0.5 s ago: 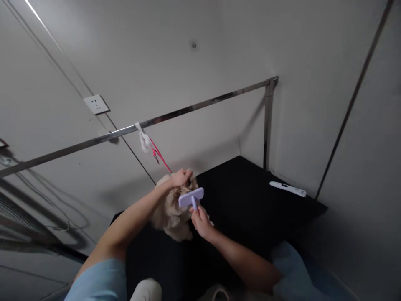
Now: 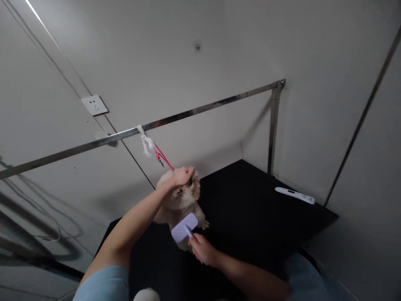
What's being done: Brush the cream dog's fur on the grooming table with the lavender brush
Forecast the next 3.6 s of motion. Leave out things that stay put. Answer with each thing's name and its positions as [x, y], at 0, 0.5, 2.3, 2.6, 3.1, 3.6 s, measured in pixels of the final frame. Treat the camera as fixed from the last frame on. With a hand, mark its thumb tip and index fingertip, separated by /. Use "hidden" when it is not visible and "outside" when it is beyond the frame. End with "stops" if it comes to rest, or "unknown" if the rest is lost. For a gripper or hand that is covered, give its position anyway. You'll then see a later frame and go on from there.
lavender slicker brush: [187, 231] hidden [232, 228] [237, 234] [246, 270] [240, 254]
cream dog: [180, 205] [176, 197] [208, 210] [208, 213] [211, 209] [210, 209]
left hand: [195, 167]/[190, 176] [198, 168]/[193, 177] [224, 245]/[220, 240] [221, 244]/[215, 246] [218, 237]/[213, 239] [221, 239]/[218, 239]

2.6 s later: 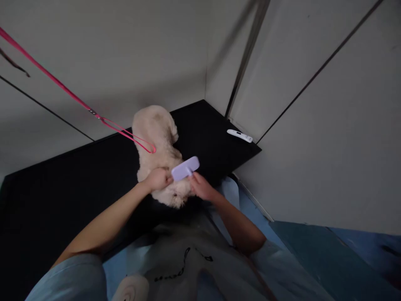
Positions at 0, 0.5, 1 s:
lavender slicker brush: [187, 171] [191, 194] [188, 185]
right hand: [189, 179]/[189, 184] [192, 194]/[192, 200] [193, 194]/[192, 199]

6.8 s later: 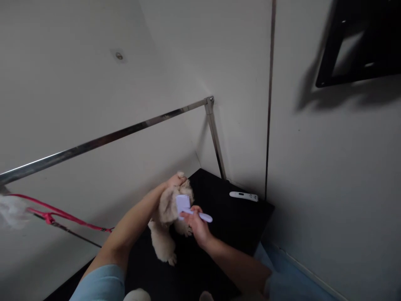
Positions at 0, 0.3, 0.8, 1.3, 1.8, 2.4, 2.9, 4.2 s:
lavender slicker brush: [189, 211] [187, 211] [194, 211] [199, 212] [198, 206] [194, 205] [183, 235] [171, 229]
cream dog: [168, 217] [168, 216] [169, 214] [169, 212] [170, 214] [168, 217] [162, 214] [156, 215]
right hand: [199, 209]/[194, 212] [201, 207]/[196, 209] [206, 210]/[200, 210] [199, 213]/[194, 214] [197, 211]/[193, 208] [187, 210]/[184, 207] [183, 238]/[183, 236] [163, 229]/[167, 228]

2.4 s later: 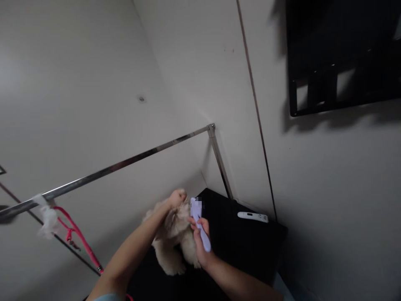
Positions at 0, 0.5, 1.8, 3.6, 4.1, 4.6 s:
lavender slicker brush: [199, 220] [189, 253] [176, 248] [190, 221] [192, 228] [196, 221]
cream dog: [173, 236] [168, 233] [162, 233] [167, 233] stops
left hand: [186, 196]/[181, 198] [180, 197]/[175, 200] [175, 194]/[167, 201] [188, 193]/[182, 195] [191, 196]/[186, 197] [190, 197]/[186, 199]
right hand: [192, 225]/[189, 223] [189, 255]/[188, 254] [169, 248]/[173, 248] [188, 235]/[190, 236] [199, 233]/[199, 237] [197, 229]/[198, 236]

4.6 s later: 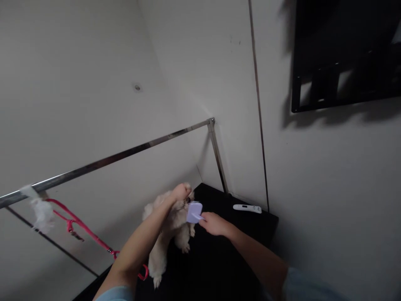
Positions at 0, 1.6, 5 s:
lavender slicker brush: [196, 214] [172, 209] [135, 273]
cream dog: [169, 227] hidden [137, 255]
right hand: [198, 221]/[199, 228] [171, 223]/[172, 228] [138, 278]/[141, 274]

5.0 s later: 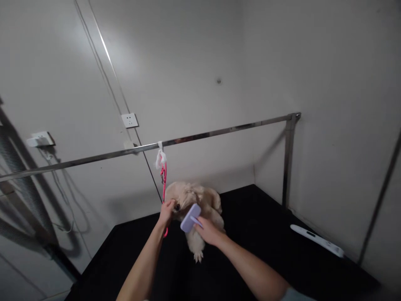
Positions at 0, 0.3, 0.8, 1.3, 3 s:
lavender slicker brush: [192, 219] [212, 234] [197, 235] [195, 242] [184, 214]
cream dog: [195, 209] [192, 209] [194, 213] [192, 214] [190, 227]
left hand: [177, 198]/[175, 205] [177, 205]/[176, 212] [178, 220]/[176, 227] [180, 226]/[181, 229] [181, 231]/[183, 230]
right hand: [193, 223]/[196, 222] [212, 241]/[215, 236] [206, 235]/[208, 234] [207, 225]/[209, 226] [183, 218]/[186, 217]

